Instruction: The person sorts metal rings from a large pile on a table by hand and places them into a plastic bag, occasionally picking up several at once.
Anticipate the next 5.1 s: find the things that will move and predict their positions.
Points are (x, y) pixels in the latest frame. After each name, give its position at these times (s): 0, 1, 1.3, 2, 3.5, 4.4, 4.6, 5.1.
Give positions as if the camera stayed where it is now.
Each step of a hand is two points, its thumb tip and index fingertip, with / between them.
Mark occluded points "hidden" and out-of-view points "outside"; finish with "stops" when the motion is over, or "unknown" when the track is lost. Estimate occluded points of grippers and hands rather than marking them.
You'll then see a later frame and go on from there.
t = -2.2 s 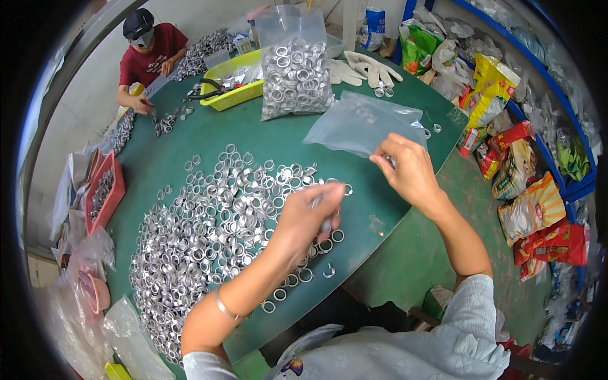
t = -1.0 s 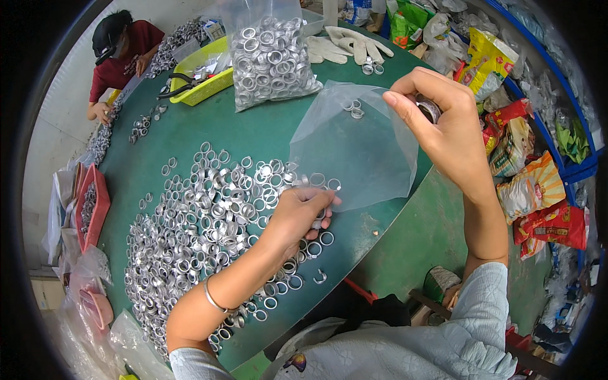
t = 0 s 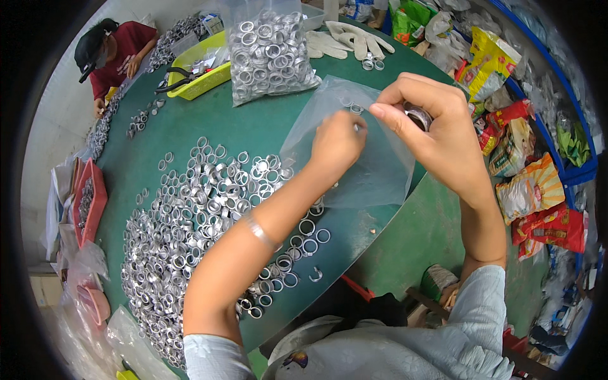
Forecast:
clear plastic bag: (351, 147) (353, 140) (352, 141) (353, 142) (363, 136) (370, 134) stops
small handful of metal rings: (353, 131) (332, 187) (328, 204) hidden hidden hidden hidden hidden
handful of metal rings: (417, 118) (418, 112) (415, 116) (408, 135) (362, 188) hidden hidden hidden
left hand: (364, 134)/(365, 135) (346, 154)/(357, 164) (343, 169)/(353, 180) (356, 107)/(356, 103) (228, 287)/(216, 266) (240, 238)/(234, 221) (215, 250)/(210, 231) (213, 294)/(207, 276)
right hand: (381, 109)/(392, 109) (379, 107)/(388, 106) (375, 110)/(384, 110) (372, 128)/(384, 131) (332, 199)/(331, 188) (273, 249)/(257, 243) (274, 273)/(257, 272) (293, 168)/(296, 163)

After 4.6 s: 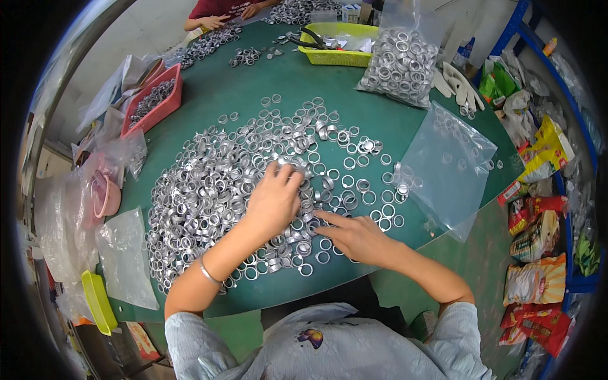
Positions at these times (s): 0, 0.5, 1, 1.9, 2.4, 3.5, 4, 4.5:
handful of metal rings: hidden hidden (355, 235) (350, 238) (353, 243) (325, 249) (329, 251) (330, 255)
silver metal ring: hidden hidden hidden hidden hidden hidden (360, 178) (334, 200)
left hand: (292, 194)/(300, 174) (273, 232)/(280, 211) (330, 255)/(317, 218) (323, 247)/(314, 223) (327, 248)/(325, 229) (317, 234)/(330, 226) (330, 229)/(339, 224) (332, 228)/(344, 231)
right hand: (338, 238)/(323, 231) (390, 159)/(392, 156) (346, 222)/(342, 227) (365, 203)/(332, 216) (367, 212)/(332, 217) (354, 200)/(355, 194) (371, 178)/(360, 180) (347, 204)/(342, 197)

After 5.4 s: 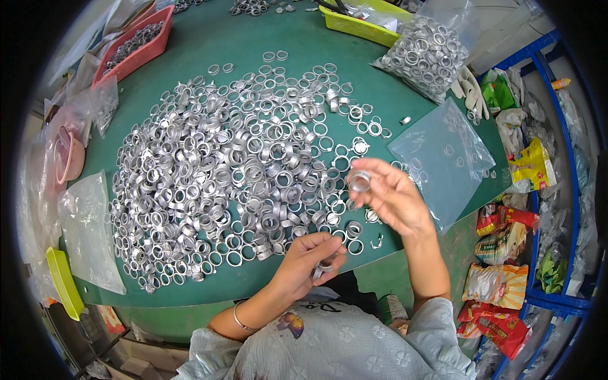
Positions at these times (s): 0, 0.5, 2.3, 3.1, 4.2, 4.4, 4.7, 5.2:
clear plastic bag: (444, 161) (444, 161) (444, 161) (444, 161) (444, 161) (452, 160) (454, 158) (468, 162)
handful of metal rings: (322, 268) (317, 268) (313, 264) stops
silver metal ring: (359, 181) (347, 210) hidden hidden hidden hidden hidden hidden
left hand: (336, 238)/(342, 253) (330, 238)/(337, 253) (325, 237)/(332, 246) (325, 238)/(331, 247) (314, 233)/(319, 255) (311, 234)/(317, 256) (311, 237)/(317, 258) (313, 239)/(325, 254)
right hand: (371, 181)/(355, 165) (351, 225)/(346, 192) (381, 135)/(387, 127) (368, 132)/(370, 129) (410, 194)/(414, 180) (414, 196)/(419, 181) (433, 191)/(438, 175) (462, 162)/(469, 150)

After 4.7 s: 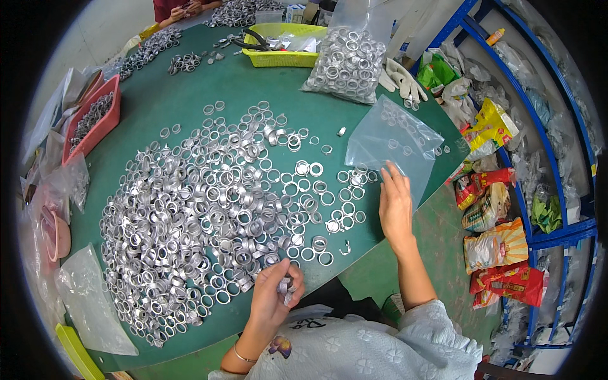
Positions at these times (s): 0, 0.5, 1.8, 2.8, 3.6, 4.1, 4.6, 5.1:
clear plastic bag: (395, 150) (414, 148) (397, 148) stops
handful of metal rings: (286, 289) (290, 288) (299, 297) (252, 282) (244, 280) (249, 270) (250, 266) (245, 282)
silver metal ring: hidden hidden hidden hidden (247, 161) (250, 249) (254, 248) hidden
left hand: (282, 260)/(293, 277) (285, 262)/(299, 272) (304, 273)/(315, 268) (255, 261)/(261, 254) (238, 258)/(256, 250) (243, 255)/(253, 236) (250, 257)/(255, 236) (237, 268)/(256, 265)
right hand: (386, 186)/(386, 171) (408, 150)/(411, 137) (283, 243)/(275, 222) (257, 168)/(254, 148) (248, 160)/(243, 152) (257, 213)/(241, 195) (284, 196)/(274, 176) (286, 143)/(283, 131)

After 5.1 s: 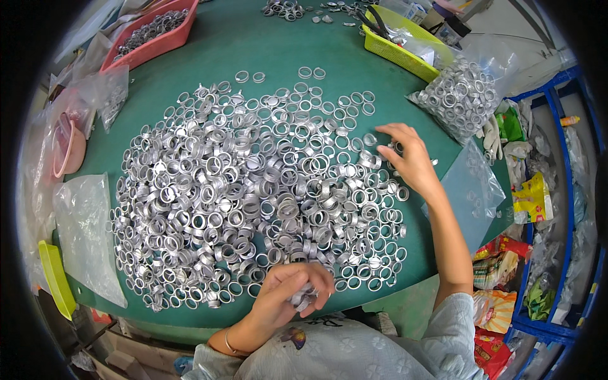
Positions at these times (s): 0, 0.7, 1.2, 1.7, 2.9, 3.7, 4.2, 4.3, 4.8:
small bunch of silver rings: hidden hidden hidden hidden (346, 173) (339, 169) (334, 166) (312, 159) (283, 165)
left hand: (300, 280)/(322, 282) (304, 263)/(323, 275) (303, 267)/(317, 288) stops
right hand: (380, 150)/(380, 135) (367, 179)/(368, 155) (369, 199)/(368, 179) (365, 202)/(359, 190) (360, 172)/(351, 174) (294, 186)/(291, 171) (329, 140)/(316, 151) (285, 164)/(287, 176) (258, 177)/(266, 176)

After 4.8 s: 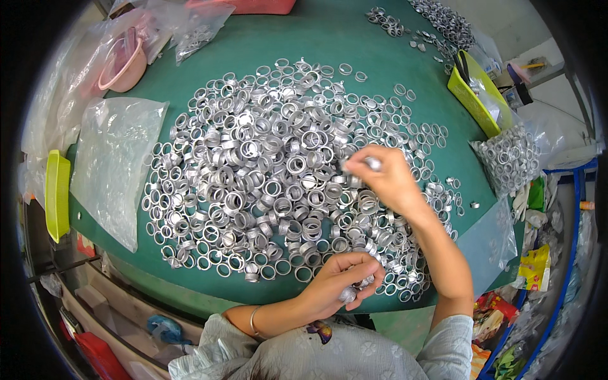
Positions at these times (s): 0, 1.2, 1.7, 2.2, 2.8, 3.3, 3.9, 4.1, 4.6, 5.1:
handful of metal rings: (353, 290) (351, 290) (334, 283) stops
small bunch of silver rings: (371, 164) (384, 156) (368, 150) (375, 124) (399, 165) (429, 148) (437, 137) (415, 129) (408, 142) (396, 144)
left hand: (372, 263)/(378, 280) (370, 262)/(380, 278) (349, 254)/(359, 271) (349, 253)/(359, 272) (346, 257)/(357, 275) stops
right hand: (346, 167)/(350, 168) (363, 157)/(372, 145) (348, 155)/(352, 146) (354, 122)/(352, 110) (376, 169)/(381, 155) (433, 124)/(416, 116) (444, 113)/(433, 109) (401, 124)/(394, 118) (401, 127)/(395, 122) (378, 128)/(371, 125)

